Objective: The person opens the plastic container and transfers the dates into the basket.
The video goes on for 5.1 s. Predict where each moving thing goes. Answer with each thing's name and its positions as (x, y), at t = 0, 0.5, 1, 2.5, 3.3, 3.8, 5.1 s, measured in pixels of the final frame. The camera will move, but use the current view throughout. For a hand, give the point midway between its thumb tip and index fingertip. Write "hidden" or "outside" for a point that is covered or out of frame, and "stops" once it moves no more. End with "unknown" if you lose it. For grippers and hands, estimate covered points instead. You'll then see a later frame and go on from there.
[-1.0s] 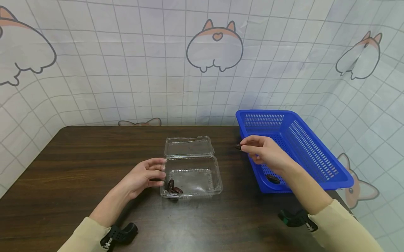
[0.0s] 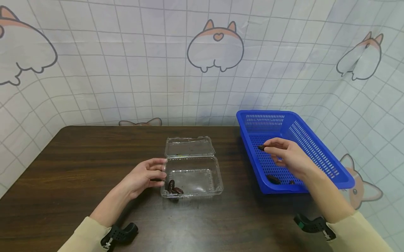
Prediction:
dark brown date: (262, 148) (267, 154) hidden hidden hidden hidden hidden
right hand: (261, 147) (266, 151) (261, 150) (207, 159) (187, 174) (181, 182) (180, 189)

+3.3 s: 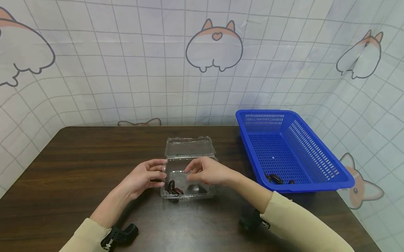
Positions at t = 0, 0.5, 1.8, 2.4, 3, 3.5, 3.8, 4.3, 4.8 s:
dark brown date: (179, 191) (179, 191) (178, 190) (178, 183) (183, 176) (191, 170) (198, 166) (214, 161) (228, 156)
right hand: (187, 174) (180, 183) (180, 189) (179, 180) (182, 173) (190, 166) (197, 162) (213, 158) (226, 152)

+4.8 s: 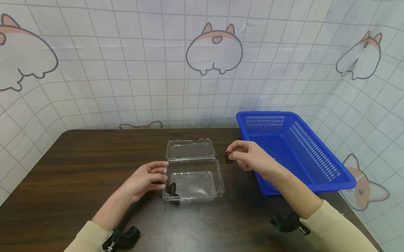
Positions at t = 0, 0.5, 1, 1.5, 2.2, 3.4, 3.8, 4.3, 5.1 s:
dark brown date: (229, 157) (242, 155) (254, 155) (264, 155) (270, 162) hidden hidden hidden hidden
right hand: (227, 154) (239, 152) (250, 151) (261, 153) (267, 158) (249, 154) (225, 157) (199, 170) (179, 180)

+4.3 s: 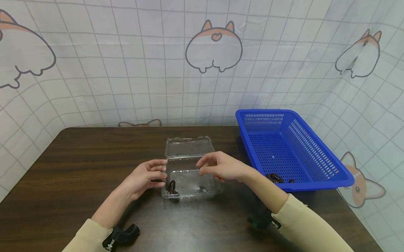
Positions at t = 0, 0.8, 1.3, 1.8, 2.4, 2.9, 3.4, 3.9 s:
dark brown date: (172, 185) (172, 185) (173, 184) (174, 183) (175, 181) (182, 174) (188, 171) (195, 166)
right hand: (198, 168) (179, 178) (175, 181) (175, 181) (175, 178) (184, 171) (190, 168) (195, 162)

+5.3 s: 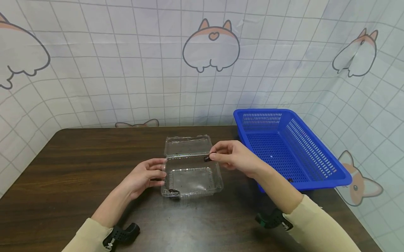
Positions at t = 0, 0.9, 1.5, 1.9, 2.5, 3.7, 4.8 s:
dark brown date: (208, 158) (238, 149) (255, 150) (264, 151) (268, 155) (264, 169) (264, 169)
right hand: (210, 155) (238, 148) (254, 148) (263, 149) (267, 152) (196, 166) (174, 188)

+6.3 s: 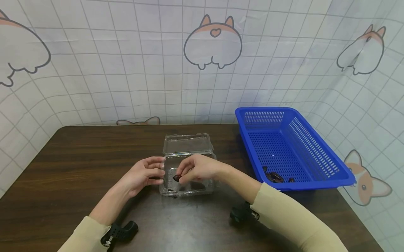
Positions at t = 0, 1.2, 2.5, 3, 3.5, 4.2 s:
dark brown date: (177, 178) (199, 158) (245, 145) (256, 147) (262, 149) (269, 168)
right hand: (179, 178) (200, 159) (242, 146) (253, 147) (260, 149) (261, 151)

